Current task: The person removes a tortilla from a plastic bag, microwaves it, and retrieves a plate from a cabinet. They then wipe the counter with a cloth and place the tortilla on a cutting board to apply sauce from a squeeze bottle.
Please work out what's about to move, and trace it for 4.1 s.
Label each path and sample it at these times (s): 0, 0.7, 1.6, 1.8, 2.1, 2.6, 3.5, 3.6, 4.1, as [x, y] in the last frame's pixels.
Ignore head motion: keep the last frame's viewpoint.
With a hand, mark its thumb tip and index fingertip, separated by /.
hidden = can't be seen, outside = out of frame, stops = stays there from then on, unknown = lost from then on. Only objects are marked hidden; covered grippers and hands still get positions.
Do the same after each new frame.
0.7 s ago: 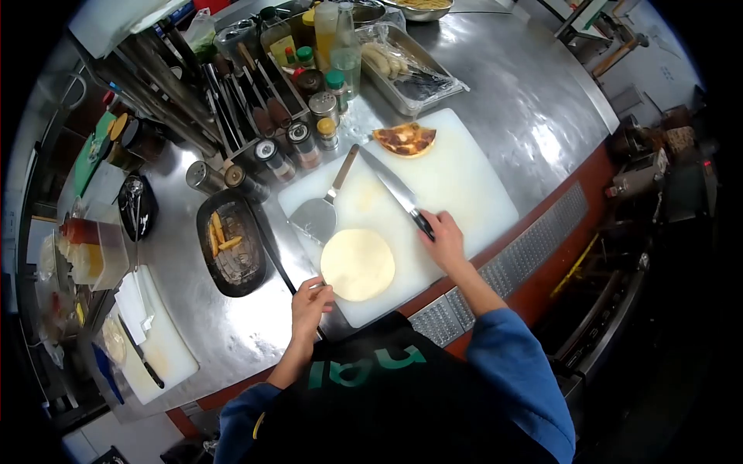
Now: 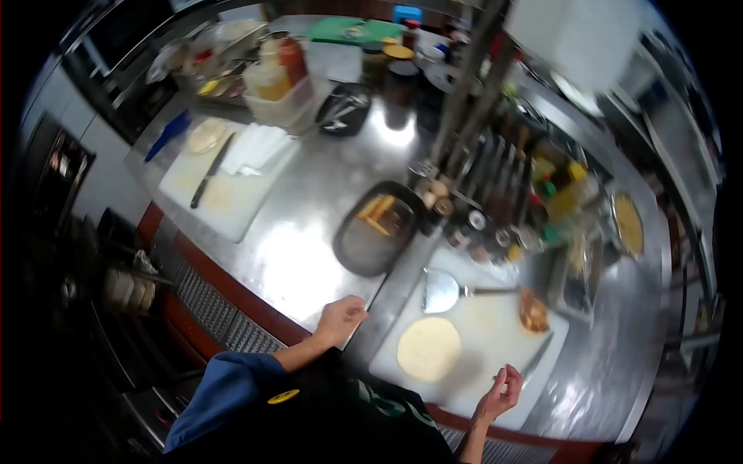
red sauce squeeze bottle: [291, 63] [291, 63] [336, 179] [352, 348] [370, 399] [378, 395] [288, 54] [290, 38] [296, 62]
left hand: [366, 313]/[364, 304] [192, 203]/[194, 203] [233, 178]/[237, 177] [255, 211]/[259, 210] [289, 259]/[293, 257] [290, 267]/[295, 265] [203, 192]/[206, 193] [197, 196]/[200, 198] [208, 196]/[210, 198]
right hand: [504, 371]/[505, 366] [293, 67]/[319, 49] [342, 161]/[378, 155] [401, 334]/[401, 324] [415, 386]/[400, 377] [425, 375]/[407, 368] [269, 36]/[299, 19] [270, 27]/[296, 9] [284, 69]/[308, 55]

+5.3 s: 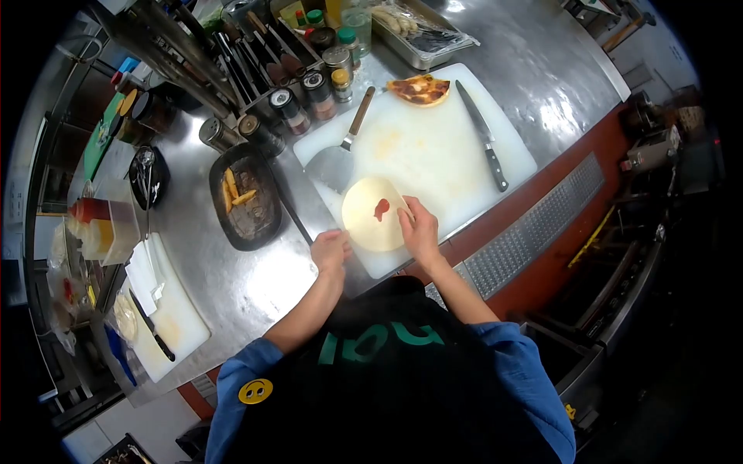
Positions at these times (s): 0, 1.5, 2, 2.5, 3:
round pale tortilla: [375, 215] [329, 222] [350, 214] [345, 230] [332, 238]
left hand: [346, 233]/[341, 233] [305, 208]/[332, 199] [296, 212]/[328, 198] [290, 216]/[331, 210] [289, 221]/[321, 215]
right hand: [403, 213]/[404, 202] [360, 235]/[355, 224] [402, 212]/[395, 209] [386, 203]/[383, 197] [365, 225]/[363, 218]

